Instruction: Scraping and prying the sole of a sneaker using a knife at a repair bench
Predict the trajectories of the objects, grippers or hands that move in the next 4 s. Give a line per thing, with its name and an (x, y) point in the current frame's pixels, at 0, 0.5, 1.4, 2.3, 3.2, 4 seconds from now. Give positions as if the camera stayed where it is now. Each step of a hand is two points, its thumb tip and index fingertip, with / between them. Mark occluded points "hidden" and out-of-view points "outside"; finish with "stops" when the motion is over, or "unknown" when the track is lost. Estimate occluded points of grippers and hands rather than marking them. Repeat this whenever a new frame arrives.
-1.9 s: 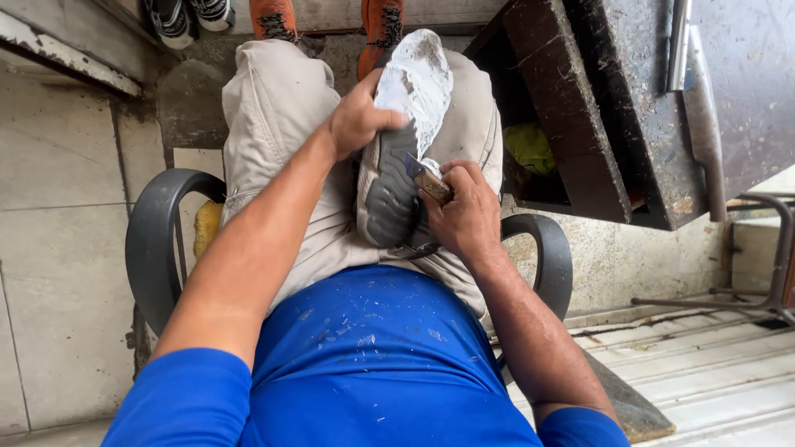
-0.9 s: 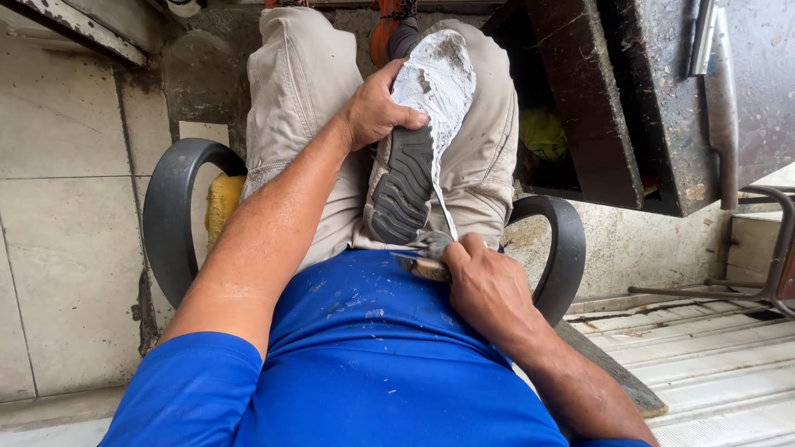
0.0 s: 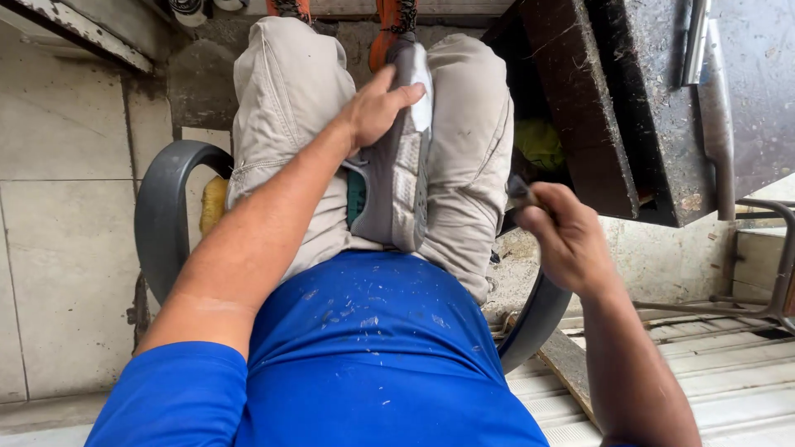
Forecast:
gray knit sneaker: (395, 155) (397, 155) (394, 162) (395, 167) (393, 158) (378, 140)
short knife with wooden handle: (523, 195) (464, 135) (424, 105) (429, 130) (430, 139) (504, 184)
left hand: (419, 88)/(413, 88) (425, 63)/(407, 49) (399, 63)/(396, 63) (400, 71)/(397, 67) (440, 162)/(394, 87) (375, 179)/(417, 135)
right hand: (527, 214)/(524, 202) (467, 127)/(463, 138) (425, 100)/(434, 111) (423, 123)/(436, 135) (428, 145)/(437, 139) (461, 199)/(491, 160)

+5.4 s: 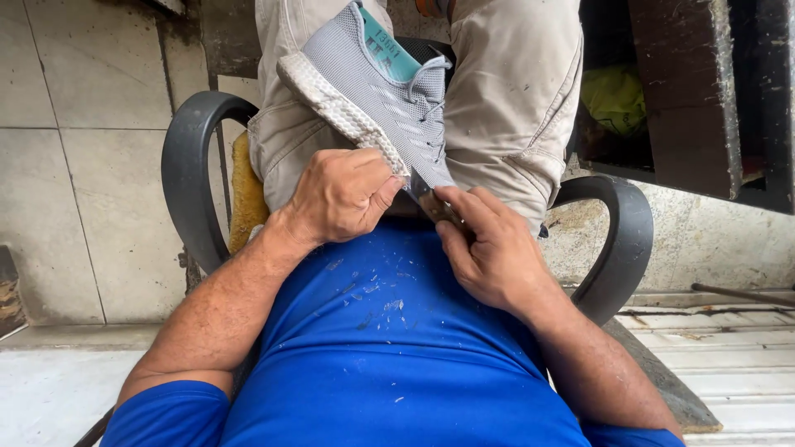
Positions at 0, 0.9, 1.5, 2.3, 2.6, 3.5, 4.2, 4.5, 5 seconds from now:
gray knit sneaker: (379, 109) (373, 104) (375, 109) (374, 115) (373, 108) (378, 112) (394, 105) (394, 107) (445, 113)
short knife with wooden handle: (436, 206) (423, 185) (424, 193) (411, 212) (420, 170) (448, 198) (473, 175) (440, 134) (523, 115)
left hand: (401, 175)/(369, 195) (390, 171)/(379, 188) (384, 174)/(368, 194) (382, 169)/(362, 191) (384, 172)/(367, 195) (395, 148)/(369, 175) (421, 144)/(386, 160) (397, 130)/(356, 121) outside/(421, 19)
right hand: (441, 226)/(436, 190) (424, 199)/(421, 178) (434, 209)/(431, 191) (415, 236)/(411, 223) (425, 185)/(424, 166) (453, 215)/(458, 186) (476, 187)/(478, 164) (440, 135)/(436, 119) (536, 124)/(531, 111)

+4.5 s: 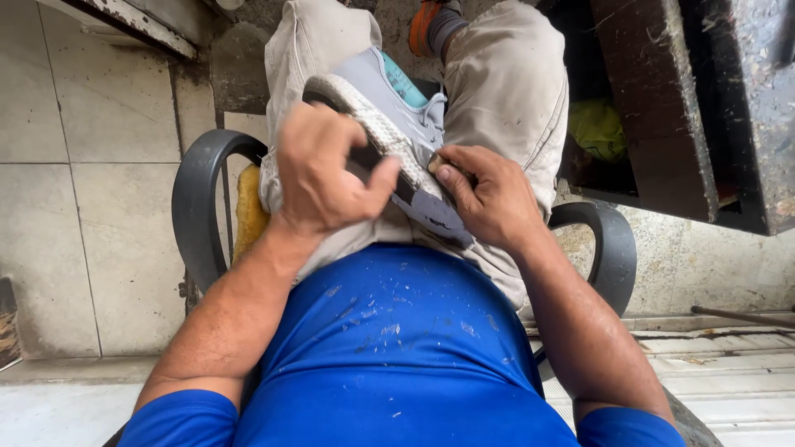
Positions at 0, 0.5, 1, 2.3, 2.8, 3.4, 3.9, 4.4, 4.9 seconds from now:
gray knit sneaker: (394, 139) (441, 144) (452, 130) (436, 141) (436, 143) (436, 141) (435, 139) (432, 140) (441, 139)
short knife with wooden handle: (436, 163) (512, 146) (453, 122) (449, 146) (448, 146) (445, 146) (440, 132) (432, 149) (448, 213)
left hand: (396, 160)/(358, 151) (464, 37)/(417, 61) (451, 24)/(429, 61) (451, 22)/(418, 62) (452, 21)/(411, 55) stops
right hand: (435, 164)/(432, 149) (524, 154)/(519, 141) (467, 117)/(471, 119) (451, 144)/(469, 147) (451, 143)/(463, 145) (445, 143)/(465, 152) (446, 130)/(461, 137) (423, 148)/(466, 155) (442, 226)/(451, 208)

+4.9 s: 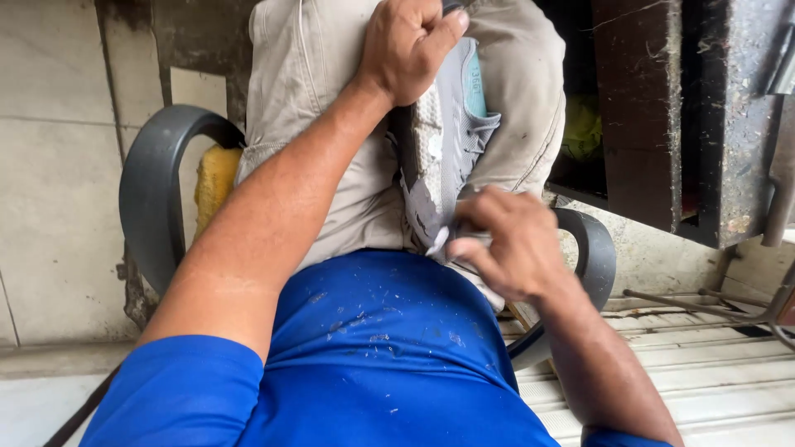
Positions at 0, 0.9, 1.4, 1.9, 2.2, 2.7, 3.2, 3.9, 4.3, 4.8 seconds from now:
short knife with wooden handle: (455, 231) (448, 162) (442, 163) (442, 190) (456, 163) (419, 170) (437, 172) (436, 183) (434, 189) (439, 203)
right hand: (454, 249)/(453, 221) (454, 167)/(466, 171) (448, 167)/(459, 172) (448, 193)/(462, 203) (466, 168)/(476, 173) (425, 171)/(443, 178) (447, 172)/(458, 177) (441, 185)/(454, 190) (440, 192)/(451, 194) (442, 204)/(459, 209)

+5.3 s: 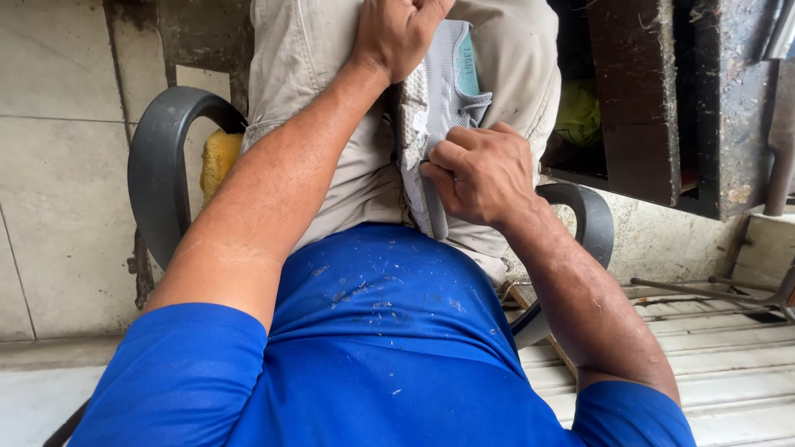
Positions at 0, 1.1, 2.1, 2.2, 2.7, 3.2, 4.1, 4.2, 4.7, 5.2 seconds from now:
gray knit sneaker: (435, 122) (435, 123) (420, 117) (419, 115) (407, 114) (404, 113) (411, 116) stops
short knife with wooden handle: (426, 165) (450, 193) (439, 156) (434, 157) (413, 161) (394, 153) (379, 162) (375, 160) (385, 175) (381, 168)
left hand: outside/(409, 19) outside/(417, 15) (385, 155)/(358, 168) (386, 164)/(358, 177) (381, 185)/(352, 197) (333, 221)/(318, 222) (406, 119)/(394, 81) (405, 117)/(398, 75) (405, 123)/(394, 80) (407, 119)/(399, 77)
right hand: (424, 164)/(446, 167) (424, 191)/(470, 203) (442, 174)/(445, 144) (434, 171)/(438, 141) (417, 172)/(420, 151) (403, 155)/(413, 148) (383, 159)/(409, 160) (381, 158)/(406, 160) (384, 176)/(416, 178) (383, 169)/(419, 169)

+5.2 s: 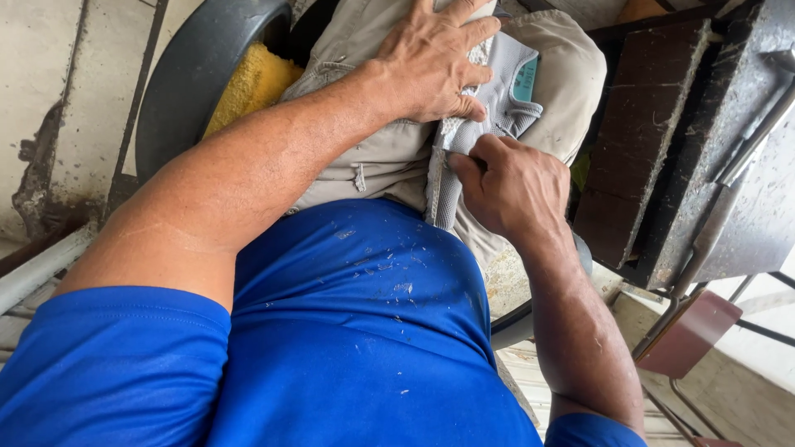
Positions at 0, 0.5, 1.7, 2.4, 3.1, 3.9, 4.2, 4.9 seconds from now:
short knife with wooden handle: (452, 156) (442, 225) (452, 166) (452, 180) (437, 175) (484, 228) (468, 203) (458, 188)
left hand: (485, 120)/(487, 78) (489, 118)/(483, 79) (454, 131)/(468, 101) (454, 131)/(465, 102) (455, 133)/(466, 105) (457, 128)/(470, 99) (451, 145)/(470, 99) (449, 146)/(465, 99)
right hand: (457, 158)/(486, 171) (413, 219)/(466, 236) (458, 173)/(471, 183) (460, 180)/(476, 188) (422, 176)/(460, 187) (481, 237)/(480, 223) (485, 211)/(471, 190) (466, 191)/(482, 202)

